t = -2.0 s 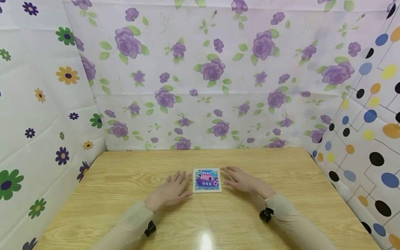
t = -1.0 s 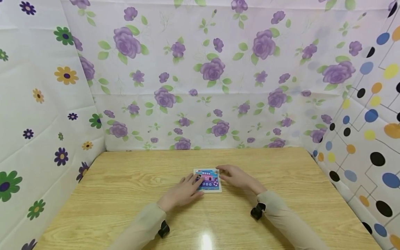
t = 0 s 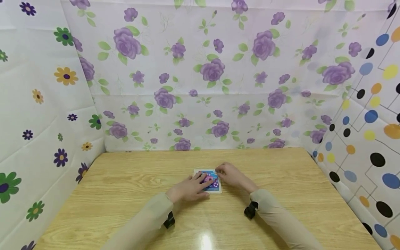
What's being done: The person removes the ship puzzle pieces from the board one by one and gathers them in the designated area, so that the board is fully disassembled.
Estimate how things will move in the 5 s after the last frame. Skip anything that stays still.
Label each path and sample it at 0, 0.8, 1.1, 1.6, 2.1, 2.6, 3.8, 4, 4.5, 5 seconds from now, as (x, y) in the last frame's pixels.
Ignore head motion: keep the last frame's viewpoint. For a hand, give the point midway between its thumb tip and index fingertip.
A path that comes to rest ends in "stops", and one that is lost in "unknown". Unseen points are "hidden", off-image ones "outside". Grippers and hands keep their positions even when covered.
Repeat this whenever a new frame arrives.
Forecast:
light blue sky puzzle piece: (214, 174) (214, 174) (214, 173) (214, 173) (214, 172) (214, 170) (225, 170) (227, 170) (230, 171) (231, 171)
right hand: (213, 171) (213, 172) (213, 173) (214, 171) (214, 168) (214, 168) (223, 166) (225, 165) (229, 166) (229, 166)

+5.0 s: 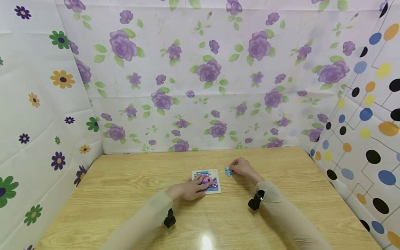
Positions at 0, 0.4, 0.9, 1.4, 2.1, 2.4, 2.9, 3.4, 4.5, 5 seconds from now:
right hand: (227, 166) (226, 168) (227, 168) (226, 163) (220, 162) (216, 165) (210, 167) (207, 169) stops

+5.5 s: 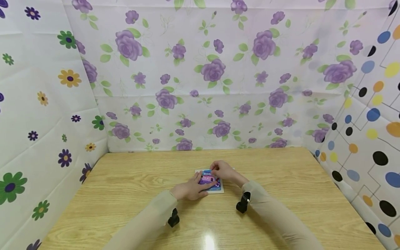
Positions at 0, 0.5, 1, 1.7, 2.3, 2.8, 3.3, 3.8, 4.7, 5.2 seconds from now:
blue puzzle piece with ship cabin windows: (208, 174) (208, 173) (210, 168) (221, 168) (230, 166) (236, 166) (241, 169) (243, 169) stops
right hand: (208, 170) (209, 171) (211, 165) (221, 164) (229, 162) (235, 162) (241, 164) (243, 165) (241, 167) (242, 163)

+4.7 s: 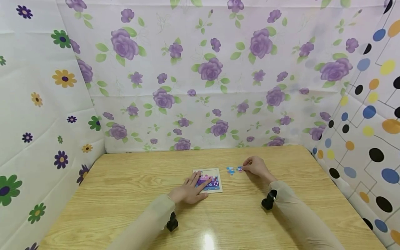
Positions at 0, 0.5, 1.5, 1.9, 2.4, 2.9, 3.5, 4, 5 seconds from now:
right hand: (239, 166) (241, 162) (224, 162) (213, 167) (210, 171) (210, 173) (204, 170) stops

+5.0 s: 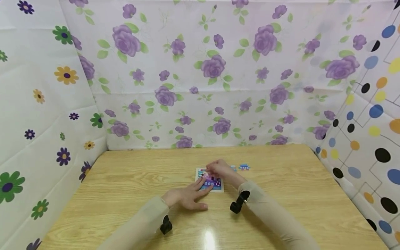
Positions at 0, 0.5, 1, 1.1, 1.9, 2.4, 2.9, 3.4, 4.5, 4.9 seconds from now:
turquoise and white puzzle piece: (201, 172) (201, 172) (201, 171) (202, 171) (202, 170) (206, 167) (211, 166) (217, 167) (231, 167) (239, 164)
right hand: (205, 166) (205, 164) (203, 167) (203, 167) (202, 166) (206, 163) (210, 162) (216, 163) (229, 162) (237, 159)

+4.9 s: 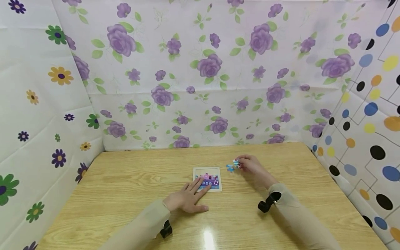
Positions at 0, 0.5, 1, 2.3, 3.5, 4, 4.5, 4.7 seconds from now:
turquoise and white puzzle piece: (236, 163) (245, 161) (250, 162) (253, 165) (254, 165) (254, 165) hidden hidden
right hand: (234, 158) (243, 155) (248, 156) (250, 160) (251, 161) (252, 156) (242, 155) (240, 154)

